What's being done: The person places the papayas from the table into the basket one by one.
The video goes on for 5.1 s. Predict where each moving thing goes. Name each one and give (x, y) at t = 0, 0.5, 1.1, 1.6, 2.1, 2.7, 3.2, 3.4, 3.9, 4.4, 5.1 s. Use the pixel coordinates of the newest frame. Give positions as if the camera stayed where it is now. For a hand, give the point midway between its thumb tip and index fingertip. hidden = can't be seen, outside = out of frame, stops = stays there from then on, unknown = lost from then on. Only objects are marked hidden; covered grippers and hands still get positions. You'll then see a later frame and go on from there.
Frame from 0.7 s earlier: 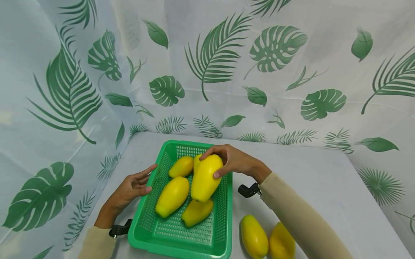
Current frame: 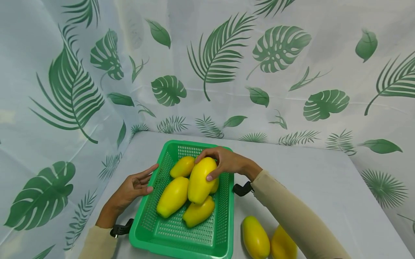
large yellow papaya: (202, 181) (202, 180) (193, 190) (192, 203) stops
right hand: (208, 170) (208, 171) (207, 169) (215, 165) (235, 165) (250, 176) (264, 191) (269, 197) (284, 214) (289, 228) (288, 241)

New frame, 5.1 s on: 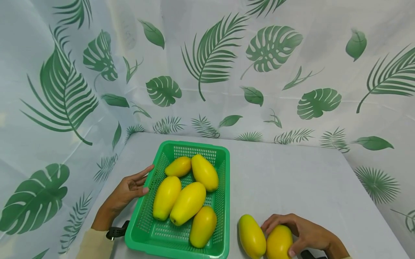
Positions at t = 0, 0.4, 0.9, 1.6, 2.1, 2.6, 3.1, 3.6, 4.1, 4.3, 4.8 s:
orange-yellow papaya: (279, 242) (279, 242) (278, 230) (262, 205) (245, 192) (227, 185) (216, 187) (213, 190) stops
right hand: (283, 238) (284, 238) (286, 224) (270, 202) (253, 191) (233, 184) (222, 187) (217, 191) (225, 181) (231, 180) (238, 185)

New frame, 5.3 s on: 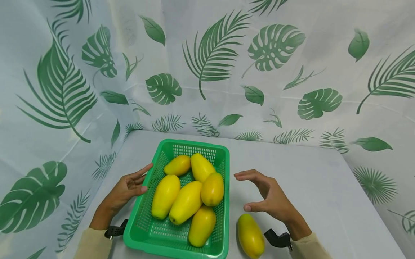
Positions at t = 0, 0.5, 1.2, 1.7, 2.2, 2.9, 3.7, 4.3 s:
greenish-yellow papaya: (250, 236) (250, 236) (250, 236) (250, 236) (251, 232) (254, 224) (248, 190) (222, 178)
right hand: (248, 190) (252, 198) (253, 212) (253, 221) (250, 225) (252, 219) (246, 187) (222, 178)

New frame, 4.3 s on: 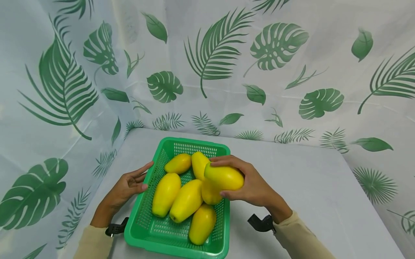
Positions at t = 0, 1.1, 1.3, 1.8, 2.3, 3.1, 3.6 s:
greenish-yellow papaya: (224, 177) (184, 193) (179, 199) (170, 207) (165, 212) (153, 223) (153, 223)
right hand: (223, 177) (183, 194) (177, 201) (169, 209) (164, 213) (176, 205) (194, 197)

